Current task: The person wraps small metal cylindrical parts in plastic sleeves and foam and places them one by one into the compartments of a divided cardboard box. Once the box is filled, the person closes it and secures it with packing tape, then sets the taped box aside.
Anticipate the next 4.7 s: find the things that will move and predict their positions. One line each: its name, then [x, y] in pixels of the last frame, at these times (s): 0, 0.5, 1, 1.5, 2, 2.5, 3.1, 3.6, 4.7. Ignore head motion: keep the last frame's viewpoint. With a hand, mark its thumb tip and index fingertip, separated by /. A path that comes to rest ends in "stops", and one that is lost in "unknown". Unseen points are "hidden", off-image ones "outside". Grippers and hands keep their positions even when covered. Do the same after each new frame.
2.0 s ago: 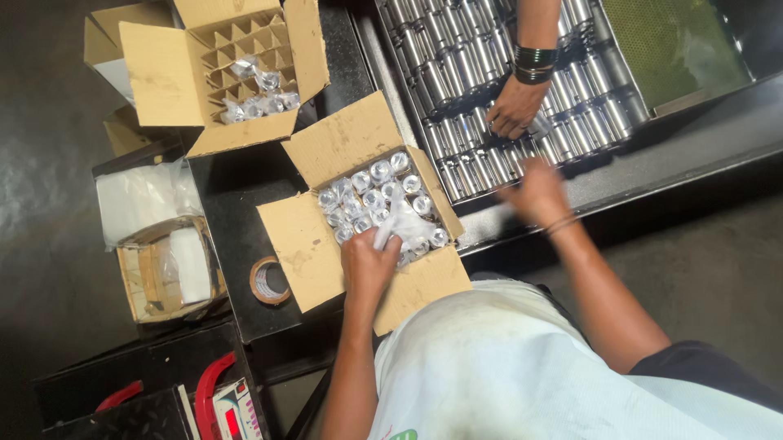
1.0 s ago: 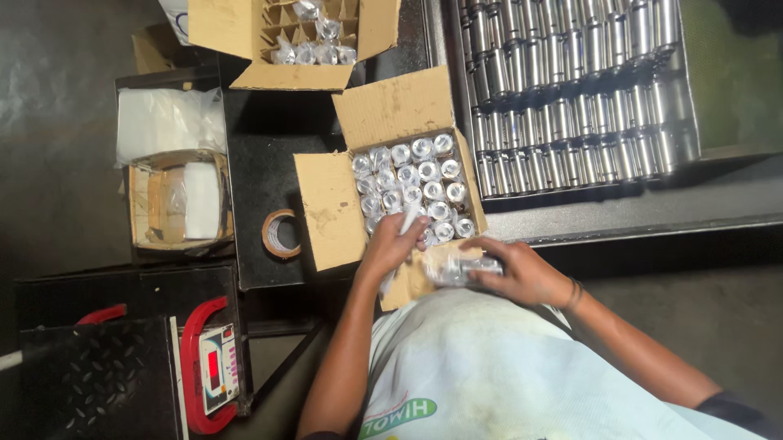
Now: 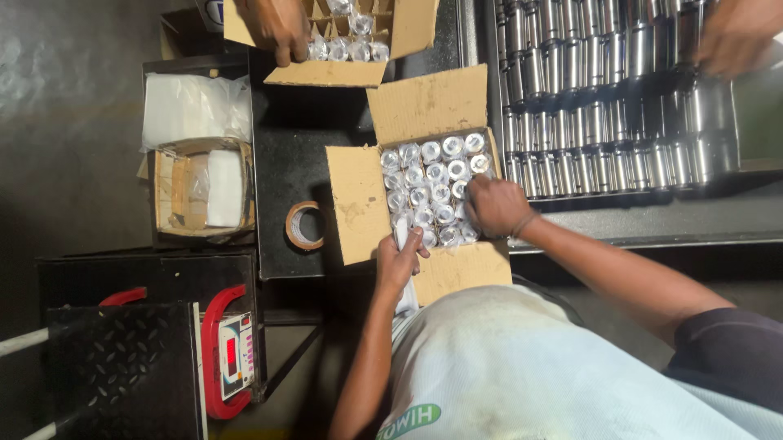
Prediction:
divided cardboard box: [434, 189] [434, 189] [417, 198] [410, 243] [422, 246] [430, 243] [418, 241] [421, 232] [416, 246]
brown packing tape roll: [306, 225] [306, 225] [306, 225] [306, 225] [306, 225] [306, 225] [306, 225] [331, 244] [433, 239]
bundle of white plastic sleeves: [403, 244] [384, 277] [367, 263] [337, 243] [313, 298] [376, 268] [374, 290] [429, 255] [370, 296]
left hand: [419, 230]/[423, 243] [391, 277]/[385, 279] [382, 264]/[378, 259] [367, 263]/[329, 238] [372, 253]/[315, 219] [416, 237]/[422, 202] [421, 266]/[425, 246] [427, 257]/[417, 238] [442, 278]/[411, 250]
right hand: [465, 197]/[479, 194] [420, 196]/[433, 159] [501, 231]/[468, 236] [454, 263]/[477, 223] [425, 307]/[427, 246] [481, 248]/[499, 221] [428, 228]/[438, 204] [331, 260]/[334, 244] [405, 200]/[406, 192]

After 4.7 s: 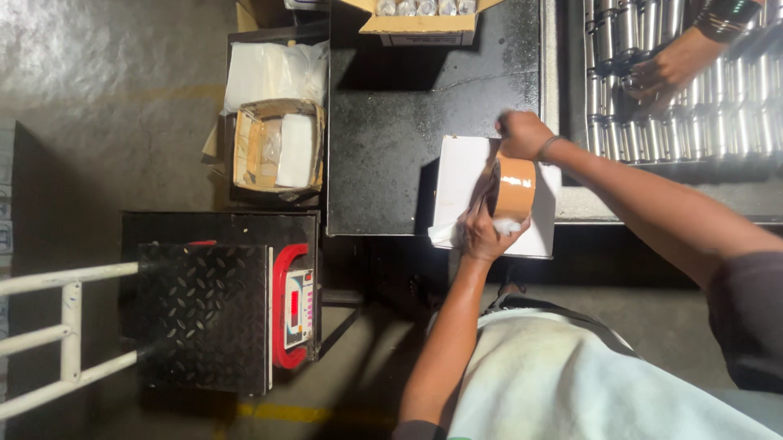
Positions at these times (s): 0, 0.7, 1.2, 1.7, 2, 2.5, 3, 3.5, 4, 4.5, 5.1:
divided cardboard box: [495, 196] [495, 196] [495, 196] [495, 196] [495, 196] [495, 196] [495, 196] [495, 196] [495, 196] [481, 139] [262, 265]
brown packing tape roll: [511, 189] [524, 205] [500, 186] [499, 184] [500, 193] [493, 244] [487, 290] [441, 282] [371, 182] [371, 182] hidden
bundle of white plastic sleeves: [450, 235] [447, 229] [444, 231] [441, 226] [440, 236] [454, 272] [466, 303] [381, 313] [417, 248] hidden hidden
left hand: [529, 218]/[498, 188] [515, 231]/[499, 224] [521, 207]/[479, 195] [515, 203]/[480, 194] [517, 236]/[488, 224] [494, 257]/[475, 252] [491, 285]/[488, 286] [404, 309]/[400, 307] [428, 246]/[426, 248] [409, 222]/[409, 224] [276, 328]/[277, 326]
right hand: [493, 139]/[494, 131] [478, 149]/[482, 165] [474, 104]/[472, 100] [448, 119]/[456, 114] [445, 154]/[461, 139] [451, 162]/[461, 141] [485, 265]/[491, 280] [448, 300]/[451, 293] [430, 194]/[423, 187] [490, 119]/[487, 125] [222, 199]/[225, 204]

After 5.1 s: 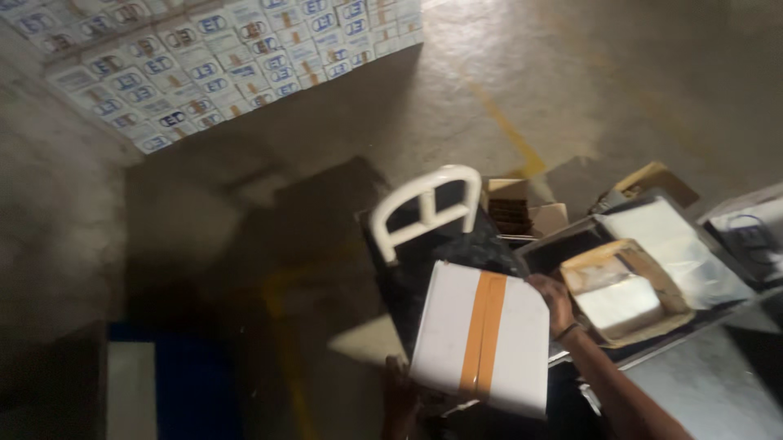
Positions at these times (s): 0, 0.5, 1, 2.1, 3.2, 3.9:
divided cardboard box: [482, 336] [477, 326] [487, 327] outside hidden hidden
bundle of white plastic sleeves: hidden [373, 371] [400, 313] outside hidden hidden
left hand: [413, 365]/[412, 362] [393, 362]/[393, 357] [422, 314]/[425, 308] outside unknown
right hand: [537, 279]/[525, 277] [573, 309]/[566, 309] [537, 283]/[524, 282] outside unknown

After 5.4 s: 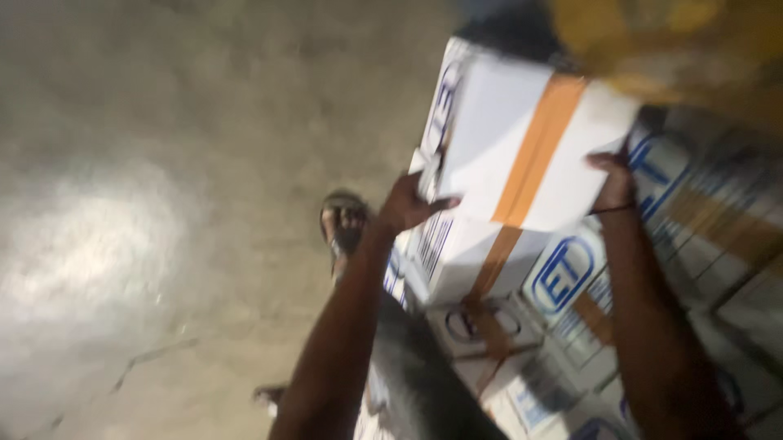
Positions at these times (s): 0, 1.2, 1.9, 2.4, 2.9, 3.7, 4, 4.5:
divided cardboard box: [538, 144] [533, 252] hidden hidden hidden hidden hidden hidden
bundle of white plastic sleeves: [426, 171] hidden outside outside hidden hidden hidden outside
left hand: [458, 205]/[446, 176] outside outside outside outside outside outside outside
right hand: [593, 147]/[589, 122] outside/[364, 435] outside outside outside outside outside outside

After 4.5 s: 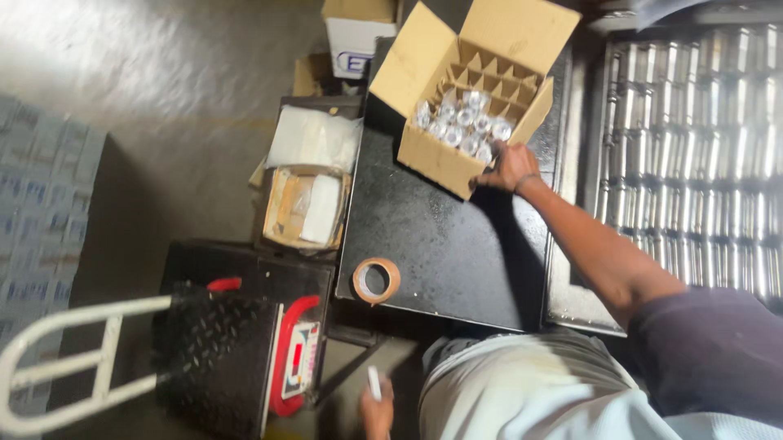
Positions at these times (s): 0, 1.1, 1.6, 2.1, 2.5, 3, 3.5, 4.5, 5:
divided cardboard box: [477, 104] [523, 271] [520, 264] [513, 260] [515, 258] [510, 253] stops
bundle of white plastic sleeves: [374, 384] [433, 305] [435, 299] [459, 326] [470, 302] [479, 293] [470, 277] [485, 284] [488, 290]
clear plastic sleeve: hidden hidden hidden hidden hidden [527, 271] [502, 288] [525, 288] [528, 291]
left hand: [387, 367]/[382, 366] [463, 308]/[441, 277] [465, 297]/[439, 269] [458, 297]/[464, 278] [471, 273]/[472, 266] [503, 258]/[501, 251] [487, 280]/[477, 275] [509, 282]/[499, 283] [511, 287]/[500, 290]
right hand: [474, 184]/[496, 152] [560, 345]/[575, 263] [551, 294]/[563, 252] [538, 219]/[545, 214] [534, 221]/[545, 206] [539, 258]/[542, 255] [560, 287]/[582, 257] [594, 267]/[635, 265] [686, 280]/[717, 258]

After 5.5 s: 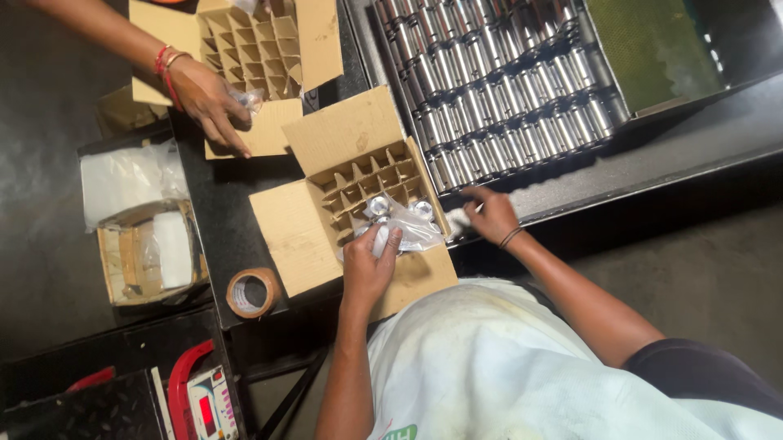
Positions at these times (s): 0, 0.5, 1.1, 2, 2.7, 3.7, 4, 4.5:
bundle of white plastic sleeves: [379, 242] [379, 234] [409, 211] [356, 279] [372, 251] [414, 229] [357, 274] [361, 274]
metal cylinder: hidden [462, 181] [445, 202] [382, 212] hidden hidden hidden hidden
clear plastic sleeve: [410, 227] [407, 220] [402, 186] [381, 210] hidden hidden hidden hidden
metal cylinder: hidden hidden hidden hidden hidden [409, 214] [420, 230] [400, 207]
clear plastic sleeve: hidden hidden hidden hidden [382, 233] [389, 217] [394, 234] [398, 208]
left hand: [398, 229]/[391, 229] [396, 220]/[390, 230] [423, 206]/[418, 199] [352, 254]/[356, 245] [382, 230]/[379, 232] [412, 221]/[413, 216] [342, 237]/[351, 239] [354, 247]/[362, 239]
right hand: [464, 210]/[460, 195] [439, 185]/[463, 175] [467, 215]/[463, 203] [373, 225]/[362, 201] [391, 252]/[384, 221] [417, 227]/[405, 204] [430, 242]/[422, 215] [379, 214]/[379, 210]

